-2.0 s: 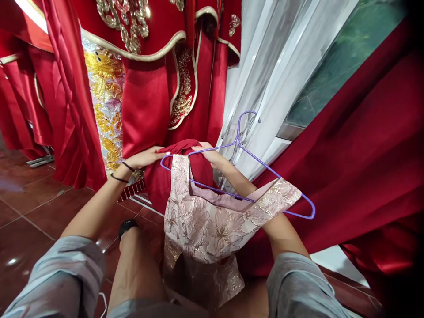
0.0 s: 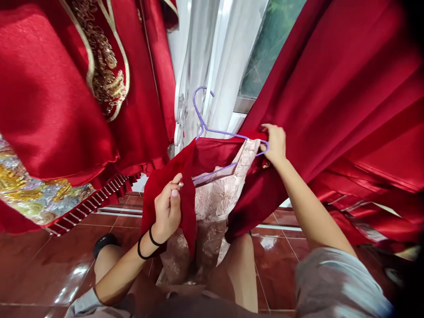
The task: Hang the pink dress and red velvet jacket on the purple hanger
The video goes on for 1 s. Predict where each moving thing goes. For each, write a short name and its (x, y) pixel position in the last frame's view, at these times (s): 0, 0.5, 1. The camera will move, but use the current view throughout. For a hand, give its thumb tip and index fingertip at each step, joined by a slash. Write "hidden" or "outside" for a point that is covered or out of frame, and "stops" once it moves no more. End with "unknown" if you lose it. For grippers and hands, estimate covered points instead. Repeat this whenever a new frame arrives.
red velvet jacket: (179, 177) (175, 169) (199, 174)
purple hanger: (205, 137) (200, 136) (195, 131)
left hand: (174, 189)/(182, 190) (210, 182)/(208, 174) (209, 178)/(216, 172)
right hand: (256, 142)/(254, 137) (263, 127)/(258, 124) (204, 191)/(203, 175)

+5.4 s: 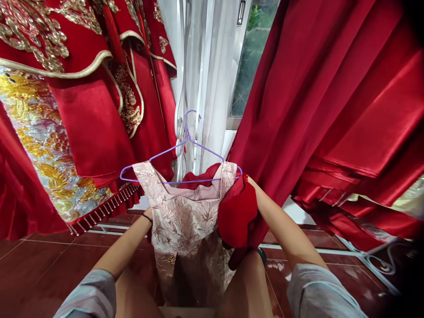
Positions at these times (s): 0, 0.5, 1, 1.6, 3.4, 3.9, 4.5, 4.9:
pink brocade dress: (185, 228) (185, 228) (190, 221) (183, 215) hidden (186, 259) (184, 244) (180, 229)

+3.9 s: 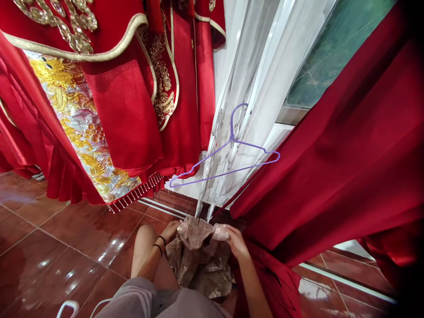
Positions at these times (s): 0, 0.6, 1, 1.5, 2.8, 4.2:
pink brocade dress: (200, 252) (200, 242) (199, 229) (207, 228) (200, 214) (202, 210)
red velvet jacket: (272, 283) (272, 283) (272, 283) (272, 283) (272, 283) (268, 314)
right hand: (223, 228)/(222, 228) (230, 219)/(231, 212) (230, 217)/(233, 210) (257, 211)/(264, 198) (263, 177)/(258, 172) (291, 311)/(288, 317)

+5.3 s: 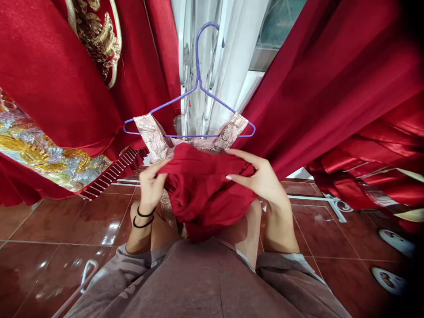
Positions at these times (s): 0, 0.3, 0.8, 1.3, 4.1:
red velvet jacket: (205, 190) (204, 182) (205, 196) (206, 199) (134, 199)
left hand: (166, 168)/(171, 161) (160, 170)/(161, 162) (189, 185)/(200, 161) (183, 185)/(183, 187) (95, 134)/(103, 115)
right hand: (226, 175)/(224, 149) (242, 161)/(233, 147) (225, 169)/(220, 170) (226, 173)/(221, 170) (102, 134)/(89, 125)

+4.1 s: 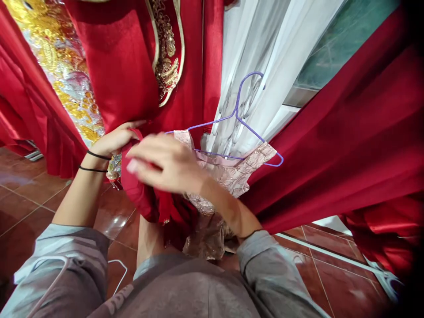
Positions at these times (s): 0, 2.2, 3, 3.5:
red velvet jacket: (156, 199) (178, 150) (185, 179) (184, 179)
left hand: (142, 137)/(150, 123) (172, 161)/(167, 141) (212, 135)/(209, 125) (215, 145)/(202, 137)
right hand: (152, 140)/(144, 131) (205, 107)/(199, 108) (209, 118)/(205, 124) (256, 143)/(252, 142)

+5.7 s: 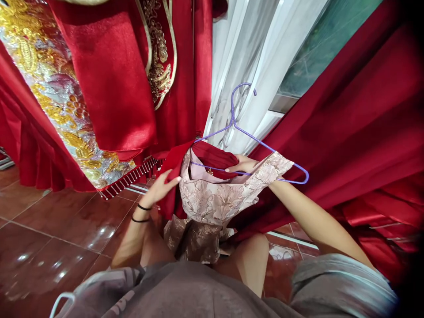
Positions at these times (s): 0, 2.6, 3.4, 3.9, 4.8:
red velvet jacket: (182, 163) (197, 164) (199, 162) (214, 160) (214, 165)
left hand: (179, 176)/(175, 173) (213, 177)/(215, 176) (211, 173)/(210, 173) (210, 168)/(210, 169) (195, 178)/(199, 171)

